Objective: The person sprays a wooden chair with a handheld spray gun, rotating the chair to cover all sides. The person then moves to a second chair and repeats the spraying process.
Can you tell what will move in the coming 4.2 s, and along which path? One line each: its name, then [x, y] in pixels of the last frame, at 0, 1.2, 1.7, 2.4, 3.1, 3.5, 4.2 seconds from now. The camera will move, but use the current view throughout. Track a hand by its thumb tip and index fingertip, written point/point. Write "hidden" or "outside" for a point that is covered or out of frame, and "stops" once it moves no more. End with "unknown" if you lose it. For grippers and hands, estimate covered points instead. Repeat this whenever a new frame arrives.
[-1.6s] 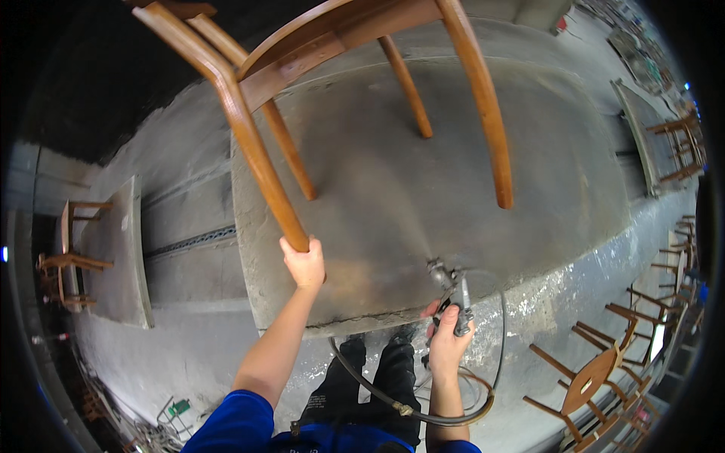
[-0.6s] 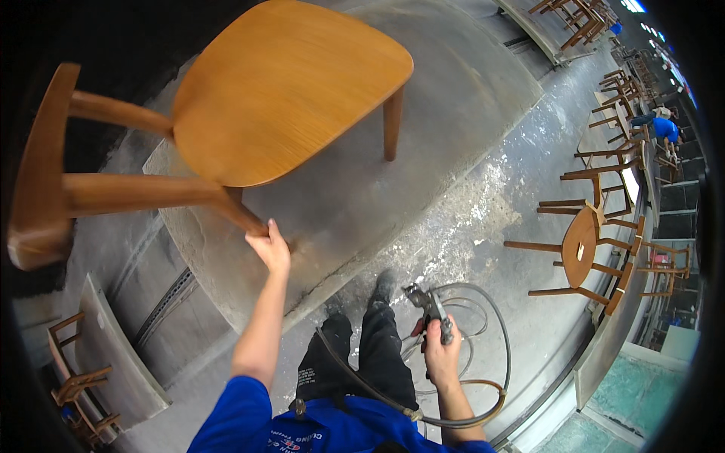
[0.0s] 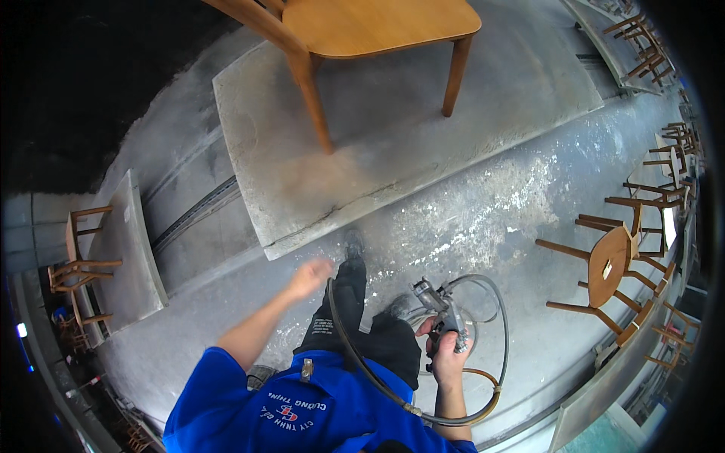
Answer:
wooden chair: [368, 28] [368, 28] outside [484, 136] [490, 165] stops
metal spray gun: [443, 313] [562, 383] [559, 379] [623, 426] [595, 432] [607, 430] [603, 429]
dark rubber hose: [425, 416] outside [414, 449] outside outside outside outside
left hand: [326, 268]/[329, 268] [174, 117]/[193, 110] outside [323, 265]/[359, 226] [403, 344]/[408, 307] [413, 341]/[415, 302] [432, 342]/[428, 302]
right hand: [453, 333]/[432, 321] [550, 424]/[545, 374] [575, 399]/[550, 375] unknown

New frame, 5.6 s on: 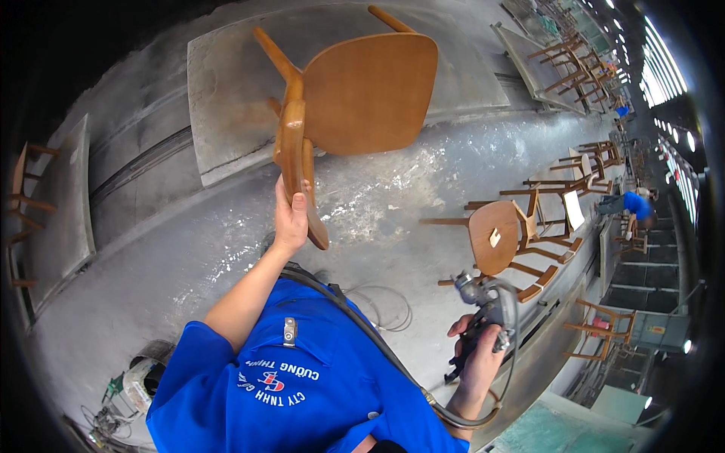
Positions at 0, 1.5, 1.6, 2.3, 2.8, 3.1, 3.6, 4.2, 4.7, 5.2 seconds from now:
wooden chair: [349, 100] [368, 98] [371, 99] [388, 83] [376, 6] outside outside outside outside outside
metal spray gun: [487, 304] [508, 306] [532, 307] [525, 289] [528, 188] [506, 149] [478, 134] [492, 124] [455, 67] [417, 26]
dark rubber hose: [402, 368] [422, 361] [428, 364] [436, 346] [419, 251] [391, 187] [414, 171] [424, 166] [402, 108] [427, 51]
left hand: [300, 194]/[292, 171] [316, 196]/[305, 172] [316, 195]/[307, 173] [317, 151]/[317, 142] outside outside outside outside outside outside
right hand: [498, 323]/[474, 310] [519, 319]/[497, 311] [539, 333]/[513, 312] [534, 294]/[513, 292] [545, 199]/[520, 198] [527, 154]/[498, 158] [496, 136]/[470, 145] [510, 125]/[487, 131] [466, 66]/[448, 80] [422, 26]/[412, 32]

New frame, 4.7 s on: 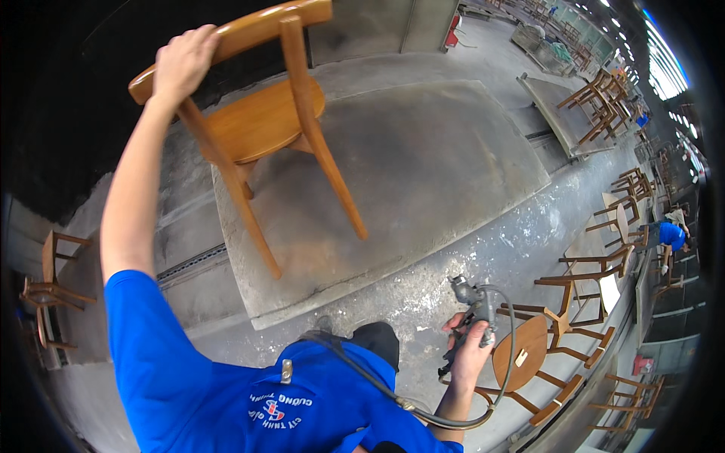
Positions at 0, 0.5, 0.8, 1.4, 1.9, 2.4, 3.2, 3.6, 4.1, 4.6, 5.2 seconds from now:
wooden chair: [263, 122] [260, 118] [264, 115] [267, 107] [270, 100] [277, 82] [277, 73] [277, 76] [279, 70] [310, 79] [312, 85]
metal spray gun: [475, 306] [434, 186] [430, 179] [495, 268] [528, 289] [500, 169] [355, 120] [257, 133] [365, 204] [305, 182] [339, 228]
dark rubber hose: [397, 399] [442, 274] [448, 257] [449, 337] [471, 383] [522, 249] [365, 233] [304, 242] [360, 309] [334, 269] [350, 303]
left hand: [213, 38]/[208, 30] [169, 35]/[167, 32] [165, 37]/[163, 34] unknown
right hand: [486, 320]/[464, 318] [440, 194]/[428, 196] [431, 184]/[425, 182] [506, 262]/[489, 277] [560, 302]/[518, 295] [530, 189]/[490, 186] [357, 141]/[357, 121] [250, 159]/[264, 125] [365, 209]/[359, 218] [302, 187]/[306, 182] [336, 228]/[335, 231]

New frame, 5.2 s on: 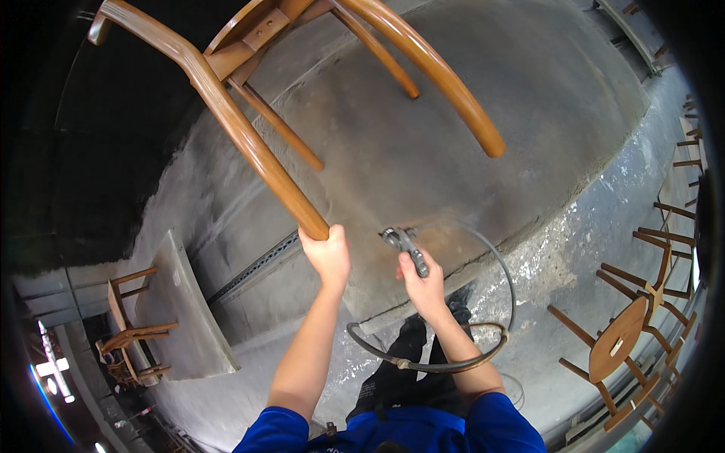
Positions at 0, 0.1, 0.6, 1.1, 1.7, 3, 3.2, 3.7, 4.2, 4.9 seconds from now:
wooden chair: [266, 34] [269, 31] [286, 26] [341, 74] [441, 77] stops
metal spray gun: [407, 247] [417, 247] [444, 209] [494, 350] [502, 434] [655, 392] hidden hidden [626, 431] [689, 273]
dark rubber hose: [431, 368] [431, 371] [432, 360] [442, 447] outside outside [610, 452] outside outside [664, 356]
left hand: [336, 227]/[320, 223] [339, 227]/[322, 223] [360, 234]/[340, 226] [402, 248]/[384, 240] [389, 330]/[394, 317] [531, 418]/[510, 433] [564, 418]/[544, 433] [539, 426]/[517, 438] [504, 448]/outside [647, 339]/[633, 353]
right hand: [401, 253]/[402, 248] [410, 252]/[408, 248] [425, 233]/[447, 209] [482, 357]/[493, 343] outside/[490, 435] unknown

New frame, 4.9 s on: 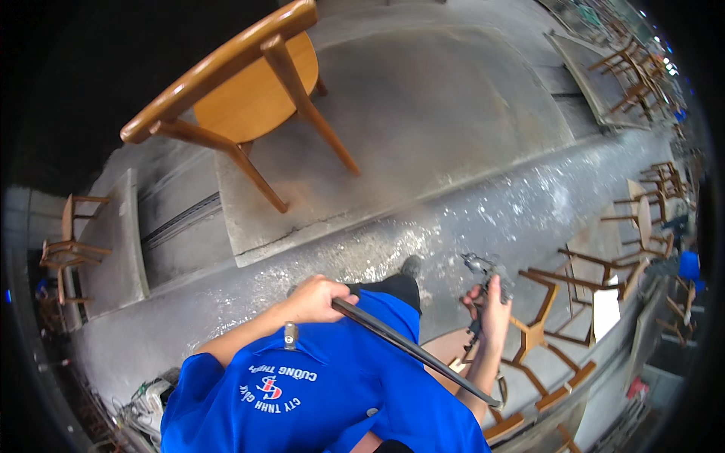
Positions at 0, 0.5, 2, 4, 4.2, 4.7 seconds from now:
wooden chair: [255, 96] [255, 96] [255, 96] [230, 131] [243, 128] [316, 82]
metal spray gun: [489, 279] [605, 230] hidden [634, 275] [619, 283] [555, 340]
dark rubber hose: [413, 351] [513, 309] outside [390, 362] [405, 361] [369, 302]
left hand: [355, 303]/[333, 306] [433, 266]/[409, 279] [242, 400]/[236, 382] [168, 187]/[189, 171] [185, 192]/[205, 172] [335, 167]/[339, 129]
right hand: [496, 275]/[482, 284] [637, 253]/[589, 244] unknown

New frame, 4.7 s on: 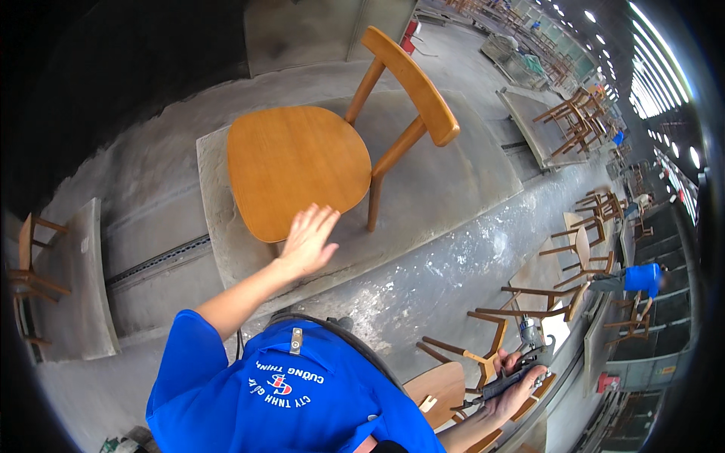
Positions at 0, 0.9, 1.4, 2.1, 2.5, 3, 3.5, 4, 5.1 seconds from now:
wooden chair: [317, 168] [329, 115] [347, 118] [367, 115] [360, 110] [337, 115] [344, 107] [345, 107] [357, 101]
metal spray gun: [524, 360] [512, 319] [499, 298] [504, 313] [525, 273] [546, 208] [539, 181] [528, 161] [511, 188]
dark rubber hose: [379, 362] [389, 383] [414, 376] [444, 368] [479, 332] [521, 258] [525, 212] [532, 190] [516, 241]
left hand: [327, 247]/[332, 213] [321, 138]/[311, 106] [313, 121]/[302, 101] [305, 103]/[288, 88] [285, 94]/[264, 87] [266, 113]/[241, 114] [273, 116]/[249, 116] [278, 119]/[255, 120] [286, 98]/[264, 97]
right hand: [547, 368]/[527, 351] [507, 358]/[500, 316] [502, 313]/[487, 300] [517, 311]/[501, 318] [537, 268]/[522, 282] [561, 207]/[543, 215] [561, 194]/[536, 178] [548, 168]/[520, 163] [520, 187]/[509, 196]

